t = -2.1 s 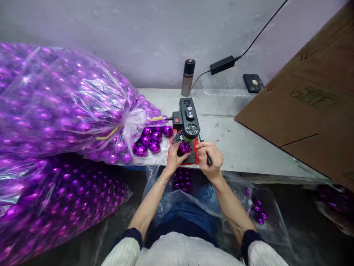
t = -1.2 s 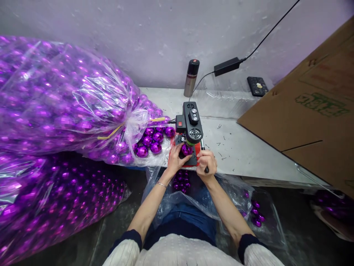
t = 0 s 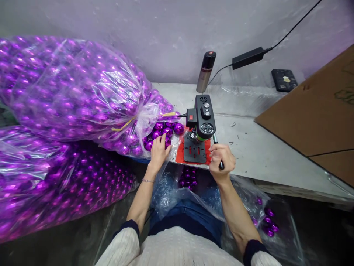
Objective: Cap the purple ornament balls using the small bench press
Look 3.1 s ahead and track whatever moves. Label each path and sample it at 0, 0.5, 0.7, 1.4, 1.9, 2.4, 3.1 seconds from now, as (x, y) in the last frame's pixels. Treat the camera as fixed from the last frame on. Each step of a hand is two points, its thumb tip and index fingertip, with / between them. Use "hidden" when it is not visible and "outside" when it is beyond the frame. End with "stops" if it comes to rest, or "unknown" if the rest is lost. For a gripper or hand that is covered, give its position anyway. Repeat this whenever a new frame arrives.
shiny purple ornament ball: (165, 142) (180, 151) (190, 148) (196, 146) (196, 146) (196, 146) (192, 168)
left hand: (171, 144)/(166, 135) (180, 149)/(177, 141) (195, 151)/(187, 141) (199, 153)/(193, 141) (199, 153)/(193, 141) (198, 153)/(193, 141) (195, 172)/(192, 160)

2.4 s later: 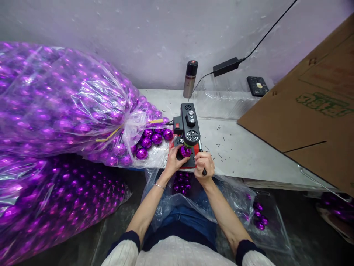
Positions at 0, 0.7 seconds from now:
shiny purple ornament ball: (185, 151) (182, 174)
black press lever: (204, 169) (211, 165)
left hand: (189, 157)/(183, 145) (186, 176)/(182, 165)
right hand: (200, 162)/(195, 165) (204, 152)/(199, 160)

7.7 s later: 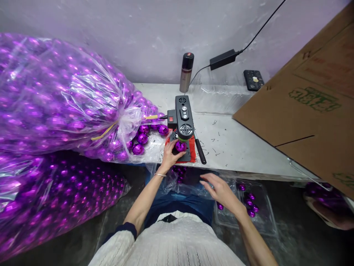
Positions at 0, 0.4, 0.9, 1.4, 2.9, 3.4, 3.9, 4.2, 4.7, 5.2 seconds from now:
black press lever: (201, 151) (201, 155) (196, 163) (196, 163) (201, 151) stops
clear plastic bag: (187, 182) (187, 182) (187, 182) (187, 182) (180, 181) (179, 192) (181, 188) (180, 187) (180, 185) (180, 184)
left hand: (186, 151)/(179, 140) (185, 152)/(179, 140) (186, 152)/(179, 141) (186, 152)/(179, 141) (154, 188)/(156, 191) (130, 224)/(135, 229) (159, 217)/(149, 212) (158, 194)/(159, 182) (146, 152)/(142, 142) (144, 148)/(139, 139)
right hand: (202, 182)/(199, 176) (187, 159)/(192, 148) (193, 156)/(189, 160) (192, 157)/(188, 159) (196, 198)/(196, 190) unknown

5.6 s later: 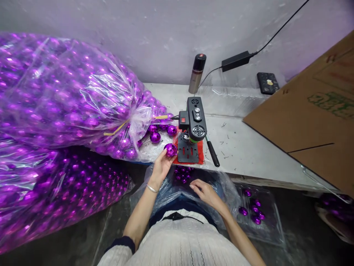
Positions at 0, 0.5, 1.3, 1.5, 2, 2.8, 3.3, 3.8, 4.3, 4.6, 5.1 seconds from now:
shiny purple ornament ball: (170, 150) (184, 147) (180, 145) (182, 146) (186, 148) (190, 148) (190, 148) (191, 149) (192, 178) hidden hidden
black press lever: (213, 154) (213, 154) (213, 154) (213, 154) (213, 154) (211, 164) (208, 167) (209, 167) (215, 163) stops
left hand: (166, 149)/(171, 148) (190, 150)/(182, 142) (185, 147)/(180, 139) (187, 150)/(181, 140) (193, 153)/(187, 141) (194, 154)/(188, 141) (194, 154)/(188, 141) (195, 155)/(188, 142) (194, 185)/(194, 172) (169, 152)/(166, 143) (160, 142)/(162, 139)
right hand: (191, 185)/(189, 189) (185, 195)/(184, 199) (191, 191)/(190, 195) (191, 190)/(190, 195) (193, 192)/(191, 196) (203, 157)/(200, 162) (204, 161)/(200, 164) (205, 159)/(200, 164) (209, 151)/(202, 158) stops

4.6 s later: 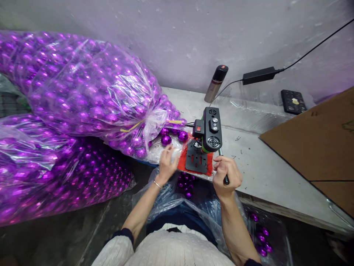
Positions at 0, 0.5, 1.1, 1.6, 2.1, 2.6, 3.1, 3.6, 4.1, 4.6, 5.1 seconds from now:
shiny purple ornament ball: (166, 140) (170, 145) (196, 155) (190, 151) (195, 155) (198, 156) (199, 156) (198, 157) (196, 161) hidden hidden
black press lever: (226, 177) (225, 176) (223, 177) (222, 177) (222, 178) (222, 178) (217, 180) (216, 180) (225, 177) (220, 176) (218, 175)
left hand: (177, 156)/(176, 147) (170, 145)/(172, 142) (201, 161)/(196, 149) (194, 155)/(188, 145) (198, 161)/(196, 149) (202, 164)/(198, 149) (202, 164)/(198, 150) (202, 164)/(197, 150) (199, 169)/(195, 155) (184, 154)/(186, 147) (186, 135)/(180, 128)
right hand: (221, 163)/(213, 170) (221, 164)/(213, 170) (219, 164)/(212, 168) (218, 164)/(211, 169) (219, 164)/(212, 169) (218, 165)/(212, 169) (215, 170)/(208, 170) (214, 171)/(207, 171) (222, 163)/(214, 170) (218, 165)/(211, 170) (217, 164)/(211, 170)

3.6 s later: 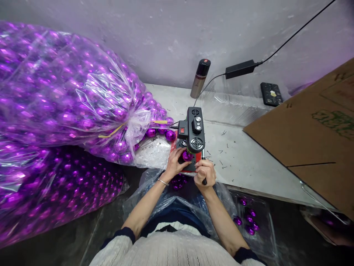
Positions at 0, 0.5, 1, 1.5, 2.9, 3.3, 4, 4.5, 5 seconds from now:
shiny purple ornament ball: (170, 136) (170, 136) (170, 136) (168, 134) (187, 154) (186, 154) (186, 155) (185, 157) hidden
black press lever: (204, 178) (212, 177) (208, 176) (207, 176) (213, 175) (205, 178) (203, 177) (215, 172) (211, 175)
left hand: (191, 162)/(186, 149) (188, 168)/(184, 154) (172, 155)/(174, 147) (173, 135)/(167, 127) (191, 161)/(185, 147) (190, 160)/(185, 148) (190, 160)/(185, 148) (189, 163)/(183, 149) (169, 156)/(163, 144)
right hand: (201, 170)/(195, 171) (207, 163)/(200, 171) (203, 165)/(197, 171) (203, 164)/(197, 171) (206, 161)/(199, 166) (202, 168)/(195, 170) (201, 171)/(195, 171) (210, 158)/(201, 165) (206, 162)/(199, 168)

